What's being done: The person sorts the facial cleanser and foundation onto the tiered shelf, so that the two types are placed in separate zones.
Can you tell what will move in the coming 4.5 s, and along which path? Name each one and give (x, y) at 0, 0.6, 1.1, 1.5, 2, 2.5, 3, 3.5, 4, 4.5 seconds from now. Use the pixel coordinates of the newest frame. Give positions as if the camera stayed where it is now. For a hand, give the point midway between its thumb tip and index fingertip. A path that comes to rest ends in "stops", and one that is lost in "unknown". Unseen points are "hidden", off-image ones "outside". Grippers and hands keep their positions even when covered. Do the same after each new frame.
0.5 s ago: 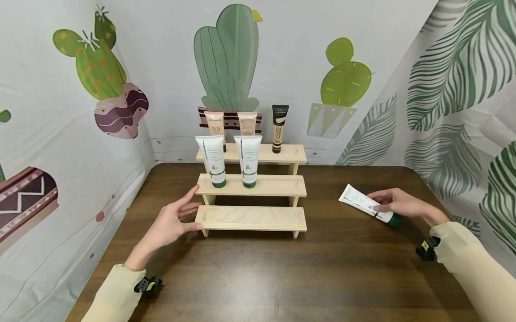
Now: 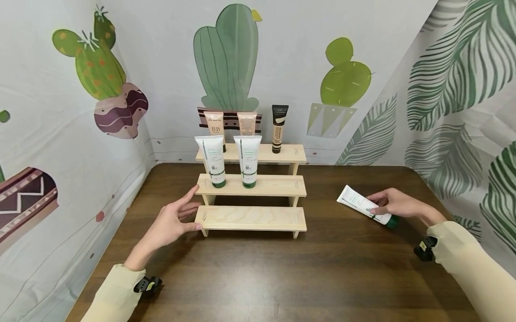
white facial cleanser tube with green cap: (366, 206) (365, 208) (363, 206) (356, 204) (349, 201) (340, 194) (332, 181) (308, 168) (286, 163) (280, 162)
right hand: (370, 206) (369, 211) (367, 210) (361, 207) (354, 203) (344, 200) (333, 186) (309, 173) (287, 167) (281, 166)

